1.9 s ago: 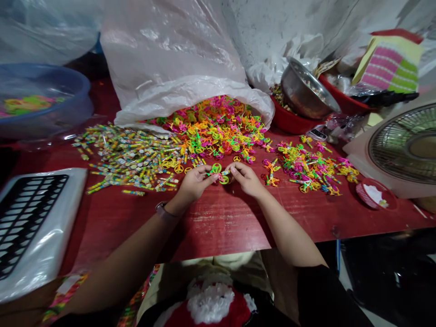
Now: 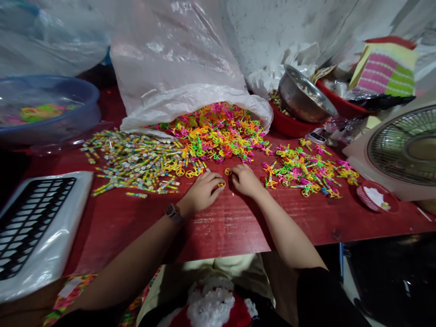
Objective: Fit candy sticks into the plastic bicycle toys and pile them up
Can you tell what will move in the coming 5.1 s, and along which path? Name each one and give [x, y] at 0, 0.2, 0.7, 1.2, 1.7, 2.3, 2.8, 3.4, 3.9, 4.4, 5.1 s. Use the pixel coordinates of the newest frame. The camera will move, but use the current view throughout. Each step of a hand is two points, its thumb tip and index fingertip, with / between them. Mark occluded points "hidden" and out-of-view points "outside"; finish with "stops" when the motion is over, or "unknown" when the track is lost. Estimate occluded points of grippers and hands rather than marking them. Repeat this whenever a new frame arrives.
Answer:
loose yellow toy wheel: [221, 184] [214, 202] stops
loose yellow toy wheel: [228, 172] [216, 187] stops
green toy bicycle: hidden hidden [241, 163] [237, 166] [237, 168] [230, 183] [226, 185] [228, 176] [225, 178] [225, 178] [286, 158]
wrapped candy stick: hidden hidden [197, 175] [207, 170] [211, 168] [218, 181] [215, 181] [219, 178] [220, 180] [219, 181] hidden
left hand: [222, 187]/[226, 183] [199, 172]/[203, 165] [203, 176]/[202, 176] [209, 173]/[216, 167] [208, 170]/[212, 168] [231, 186]/[228, 187] [224, 184]/[226, 185] [219, 180]/[223, 182] [219, 183]/[223, 179] [216, 184]/[222, 180] [194, 171]/[206, 164]
right hand: [233, 176]/[227, 172] [229, 183]/[220, 182] [240, 168]/[241, 165] [240, 167]/[240, 163] [245, 162]/[239, 159] [235, 161]/[224, 170] [228, 165]/[227, 175] [228, 171]/[232, 175] [225, 174]/[229, 179] [223, 175]/[231, 180] [275, 154]/[281, 154]

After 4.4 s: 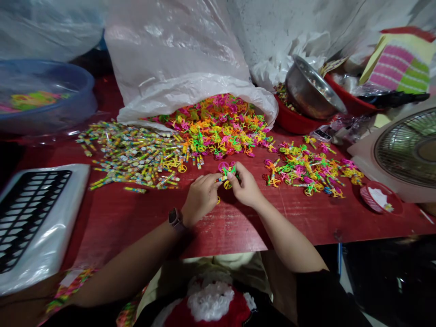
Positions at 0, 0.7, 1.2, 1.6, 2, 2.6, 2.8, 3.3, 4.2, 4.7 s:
green toy bicycle: [228, 175] [292, 156] hidden hidden hidden hidden hidden hidden hidden hidden
pink toy bicycle with yellow wheels: hidden [239, 185] [233, 183] [234, 184] [228, 172] [225, 175] [227, 173] hidden hidden hidden
wrapped candy stick: hidden hidden [208, 169] [221, 178] [227, 183] [226, 185] [229, 182] hidden hidden hidden
pink toy bicycle with yellow wheels: hidden [229, 169] [229, 169] [229, 169] hidden hidden hidden [226, 170] [224, 173] [220, 174]
wrapped candy stick: hidden hidden hidden hidden [215, 179] [216, 183] [215, 180] [205, 169] [217, 178] [217, 180]
left hand: [218, 182]/[224, 177] [195, 167]/[208, 160] [208, 171]/[207, 171] [223, 181]/[225, 180] [223, 182]/[226, 181] [223, 186]/[224, 181] [224, 182]/[224, 177] [212, 168]/[214, 163] [221, 178]/[224, 183] [218, 178]/[219, 183]
right hand: [226, 173]/[234, 178] [280, 152]/[286, 153] [234, 187]/[235, 185] [229, 191]/[231, 176] [230, 174]/[229, 170] [224, 176]/[229, 179] [232, 170]/[234, 173] [235, 174]/[228, 166] [226, 175]/[227, 171] [224, 173]/[226, 174]

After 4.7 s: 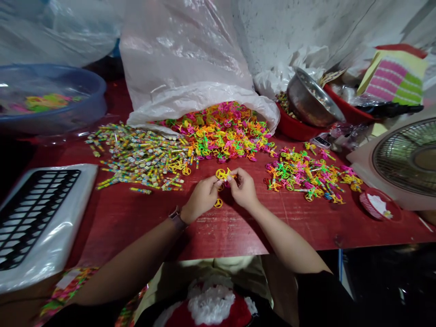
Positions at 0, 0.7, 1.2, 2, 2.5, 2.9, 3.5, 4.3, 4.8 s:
orange toy bicycle with pink wheels: hidden hidden [246, 172] [226, 177] [232, 177] [228, 179] hidden hidden hidden
wrapped candy stick: hidden hidden hidden [217, 174] [225, 179] [224, 182] hidden hidden hidden
wrapped candy stick: hidden hidden hidden hidden hidden hidden [198, 193] [216, 176] [220, 177]
left hand: [221, 181]/[222, 186] [183, 176]/[177, 177] [188, 185]/[186, 177] [226, 180]/[223, 177] [224, 182]/[228, 185] [218, 185]/[221, 190] [196, 189]/[201, 182] [214, 181]/[220, 173] [224, 183]/[224, 177]
right hand: [228, 176]/[229, 178] [268, 161]/[268, 153] [244, 177]/[251, 168] [230, 177]/[230, 171] [232, 175]/[232, 176] [229, 177]/[232, 181] [294, 160]/[300, 157] [240, 162]/[247, 163] [238, 168]/[238, 158]

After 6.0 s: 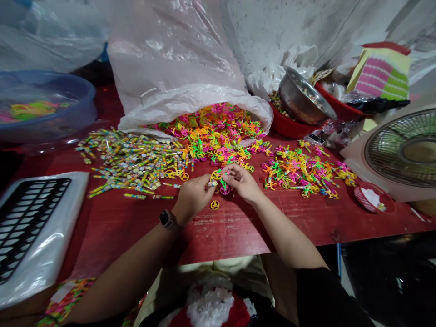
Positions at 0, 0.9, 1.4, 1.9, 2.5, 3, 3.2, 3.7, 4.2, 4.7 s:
green toy bicycle with yellow and pink wheels: [221, 181] [215, 181] [214, 183] [213, 182] [223, 185] [218, 190] [222, 188] [220, 189] [218, 188] [221, 185]
wrapped candy stick: [212, 183] [208, 189] [200, 192] [203, 190] [194, 182] stops
left hand: [213, 184]/[213, 183] [211, 184]/[214, 176] [209, 183]/[214, 175] [209, 183]/[214, 166] [213, 178]/[217, 180] [212, 184]/[206, 183] [216, 184]/[211, 184] [215, 186]/[208, 191] [214, 187]/[208, 193] [217, 188]/[212, 189]
right hand: [221, 177]/[222, 174] [220, 181]/[220, 178] [221, 180]/[219, 177] [221, 180]/[216, 178] [227, 174]/[223, 174] [224, 185]/[218, 177] [217, 196]/[217, 175] [219, 194]/[221, 175] [221, 194]/[219, 179] [221, 191]/[222, 177]

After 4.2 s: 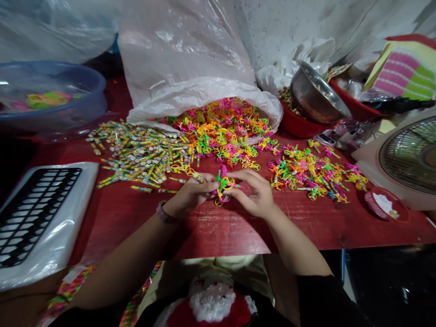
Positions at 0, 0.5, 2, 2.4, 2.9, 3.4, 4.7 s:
wrapped candy stick: [198, 177] [197, 177] [224, 186] [226, 186] [225, 185] hidden hidden
wrapped candy stick: hidden hidden [179, 180] [179, 180] [179, 180] [181, 183] [224, 180]
left hand: [219, 185]/[213, 190] [223, 185]/[218, 187] [227, 186]/[222, 197] [225, 187]/[221, 196] [226, 186]/[223, 196] [176, 185]/[178, 183] [223, 183]/[224, 183]
right hand: [227, 193]/[225, 176] [227, 189]/[229, 175] [230, 182]/[231, 176] [230, 183]/[229, 178] [229, 183]/[225, 179] [265, 163]/[267, 162] [232, 174]/[234, 176]

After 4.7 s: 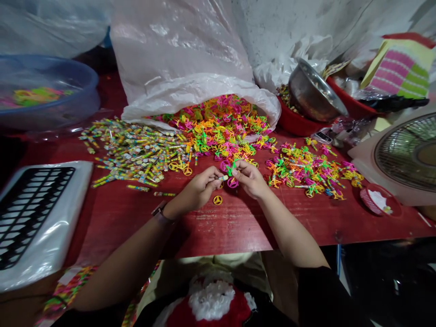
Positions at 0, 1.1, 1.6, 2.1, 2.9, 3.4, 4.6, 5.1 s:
green toy bicycle with pink wheels: [230, 174] [289, 154] hidden hidden hidden hidden hidden hidden
wrapped candy stick: [222, 178] [291, 154] hidden hidden hidden hidden hidden hidden
toy bicycle with yellow wheels: hidden hidden [247, 166] [223, 175] [226, 177] [235, 169] [227, 179] [221, 173]
wrapped candy stick: hidden hidden [206, 178] [204, 172] [214, 175] [223, 177] [217, 175] [217, 178]
left hand: [221, 181]/[222, 181] [176, 193]/[165, 192] [212, 178]/[208, 177] [215, 176]/[209, 167] [223, 176]/[218, 184] [224, 172]/[223, 180] [225, 180]/[233, 179] [224, 178]/[230, 175]
right hand: [230, 172]/[233, 174] [281, 153]/[283, 150] [241, 167]/[247, 167] [227, 169]/[229, 171] [227, 174]/[226, 173] [234, 164]/[239, 168] [228, 175]/[228, 174] [220, 172]/[228, 175]

